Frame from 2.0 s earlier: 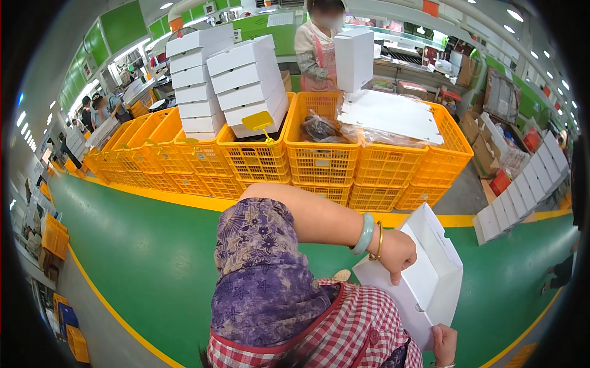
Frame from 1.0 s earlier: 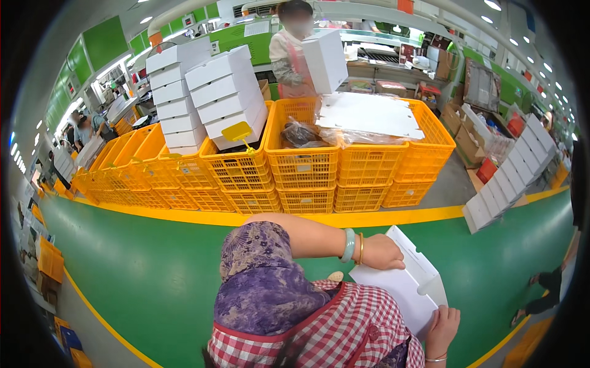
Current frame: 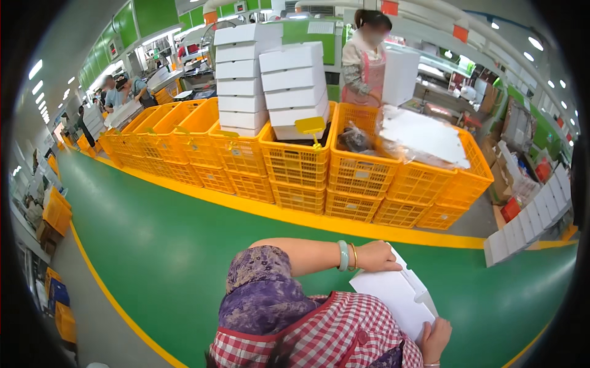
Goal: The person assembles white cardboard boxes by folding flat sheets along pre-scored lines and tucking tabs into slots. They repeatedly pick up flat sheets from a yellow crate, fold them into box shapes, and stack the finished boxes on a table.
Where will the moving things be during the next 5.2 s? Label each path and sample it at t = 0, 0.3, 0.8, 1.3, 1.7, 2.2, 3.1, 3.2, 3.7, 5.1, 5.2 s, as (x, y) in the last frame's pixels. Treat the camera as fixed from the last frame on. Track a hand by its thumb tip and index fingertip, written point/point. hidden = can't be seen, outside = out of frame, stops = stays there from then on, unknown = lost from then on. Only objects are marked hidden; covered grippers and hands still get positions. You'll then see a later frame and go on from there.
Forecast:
white cardboard box tray: (398, 293) (361, 304) (387, 306) (453, 330) (514, 301) (540, 241) (523, 168) (519, 165) (495, 172) (562, 147) (566, 147)
left hand: (398, 271)/(383, 268) (364, 276)/(351, 275) (382, 297)/(369, 289) (443, 312)/(438, 305) (473, 301)/(480, 298) (507, 249)/(511, 249) (504, 185)/(506, 184) (501, 181)/(503, 179) (481, 186)/(480, 184) (547, 136)/(550, 139) (554, 136)/(557, 140)
right hand: (425, 325)/(435, 326) (395, 333)/(406, 336) (400, 346)/(412, 348) (444, 360)/(451, 361) (483, 357)/(489, 354) (525, 301)/(530, 295) (526, 209)/(528, 206) (523, 201)/(525, 199) (504, 199)/(504, 200) (572, 159)/(573, 159) unknown

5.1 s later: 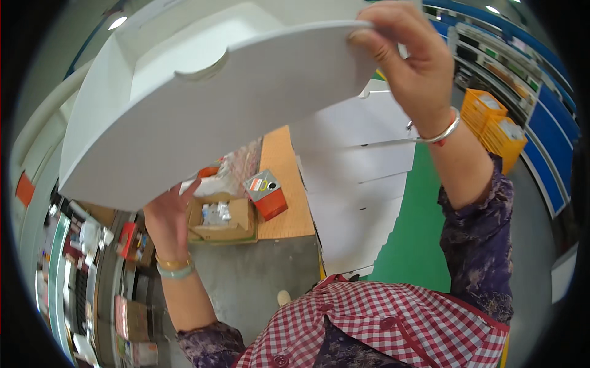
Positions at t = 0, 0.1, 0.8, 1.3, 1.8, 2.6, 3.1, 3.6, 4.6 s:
white cardboard box tray: (217, 92) (233, 63) (369, 37) (401, 46) (435, 86) (457, 132) (448, 108) (449, 103) (440, 115)
left hand: (139, 188)/(157, 159) (149, 125)/(173, 102) (285, 5)/(304, 6) (347, 5)/(356, 8) (342, 2)/(356, 10) (400, 59)/(400, 62) (388, 29)/(389, 31) (389, 30)/(391, 33) (384, 34)/(386, 36)
right hand: (353, 38)/(358, 26) (375, 16)/(378, 6) (487, 68)/(488, 59) (489, 45)/(484, 36) (515, 60)/(512, 51) (549, 122)/(545, 111) (540, 121)/(544, 114) (542, 131)/(535, 131) (537, 130)/(529, 133)

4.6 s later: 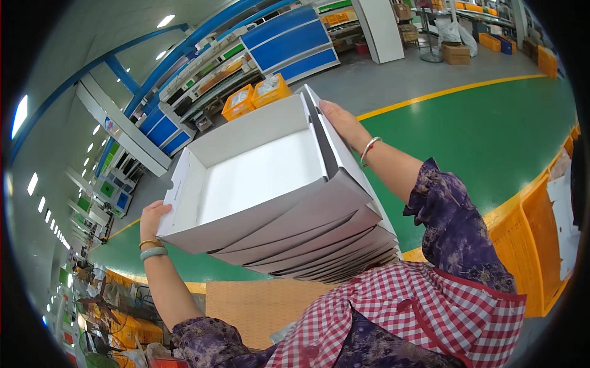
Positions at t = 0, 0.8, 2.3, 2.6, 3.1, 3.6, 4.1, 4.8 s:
white cardboard box tray: (254, 175) (245, 170) (265, 167) (268, 167) (261, 165) (222, 156) (222, 156) hidden
white die-cut cardboard sheet: (564, 221) (564, 221) (564, 221) (564, 221) (564, 221) (564, 221) (564, 221) (552, 175)
left hand: (169, 207)/(170, 203) (152, 205)/(154, 201) (173, 204)/(174, 199) (180, 203)/(181, 201) (163, 198)/(176, 200) (274, 259)/(277, 258) (350, 226)/(351, 229) (456, 175)/(459, 174)
right hand: (321, 104)/(316, 108) (317, 108)/(316, 101) (312, 100)/(310, 104) (312, 93)/(315, 111) (322, 97)/(322, 107) (415, 218)/(415, 227) (504, 253)/(501, 255) (517, 286)/(515, 290)

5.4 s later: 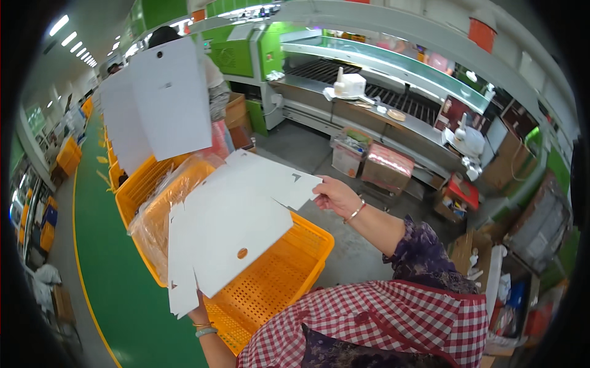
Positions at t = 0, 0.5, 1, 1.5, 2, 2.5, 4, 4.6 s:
white die-cut cardboard sheet: (230, 221) (248, 214) (248, 222) (284, 251) (298, 252) (296, 256) (287, 241) (269, 243)
left hand: (195, 290)/(178, 283) (170, 280)/(164, 273) (147, 291)/(147, 280) (222, 254)/(218, 249) (255, 251)/(251, 244) (270, 260)/(264, 258) (260, 321)/(249, 302) (242, 316)/(231, 308)
right hand: (313, 189)/(311, 183) (328, 177)/(317, 170) (320, 176)/(318, 164) (285, 207)/(277, 194) (297, 210)/(291, 198) (310, 243)/(305, 235) (349, 242)/(347, 238) (343, 238)/(330, 226)

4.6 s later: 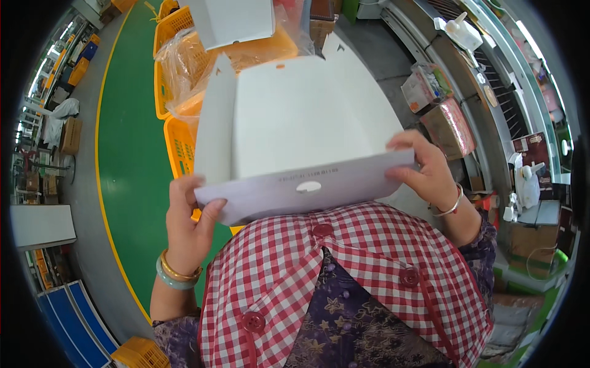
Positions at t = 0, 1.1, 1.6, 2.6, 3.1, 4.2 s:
white die-cut cardboard sheet: (300, 129) (283, 120) (203, 155) (197, 172) (204, 172) (203, 180)
left hand: (219, 200)/(211, 183) (248, 225)/(246, 220) (237, 236)/(237, 231) (257, 229)/(253, 226) (246, 231)/(242, 228) (246, 265)/(238, 265)
right hand: (391, 174)/(387, 150) (367, 194)/(370, 189) (287, 188)/(280, 184) (292, 185)/(294, 172) (291, 171)/(294, 165) (302, 203)/(304, 193)

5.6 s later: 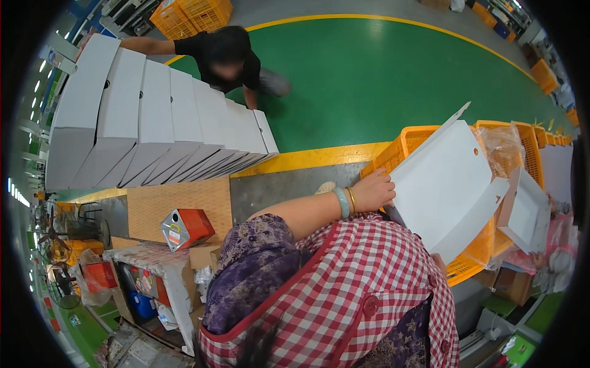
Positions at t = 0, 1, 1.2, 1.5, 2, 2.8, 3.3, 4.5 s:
white die-cut cardboard sheet: (444, 189) (449, 183) (450, 180) (449, 182) (452, 183) (496, 173) (440, 235) (451, 273)
left hand: (392, 204)/(387, 197) (380, 196)/(380, 191) (375, 196)/(375, 191) (375, 192)/(376, 187) (380, 187)/(380, 182) (420, 89)/(423, 82) (455, 122)/(449, 112) (462, 238)/(466, 236)
right hand: (427, 261)/(430, 259) (416, 261)/(419, 259) (413, 261)/(415, 259) (416, 258)/(418, 257) (418, 254)/(419, 253) (483, 265)/(484, 250) (470, 306)/(474, 297) (496, 269)/(506, 259)

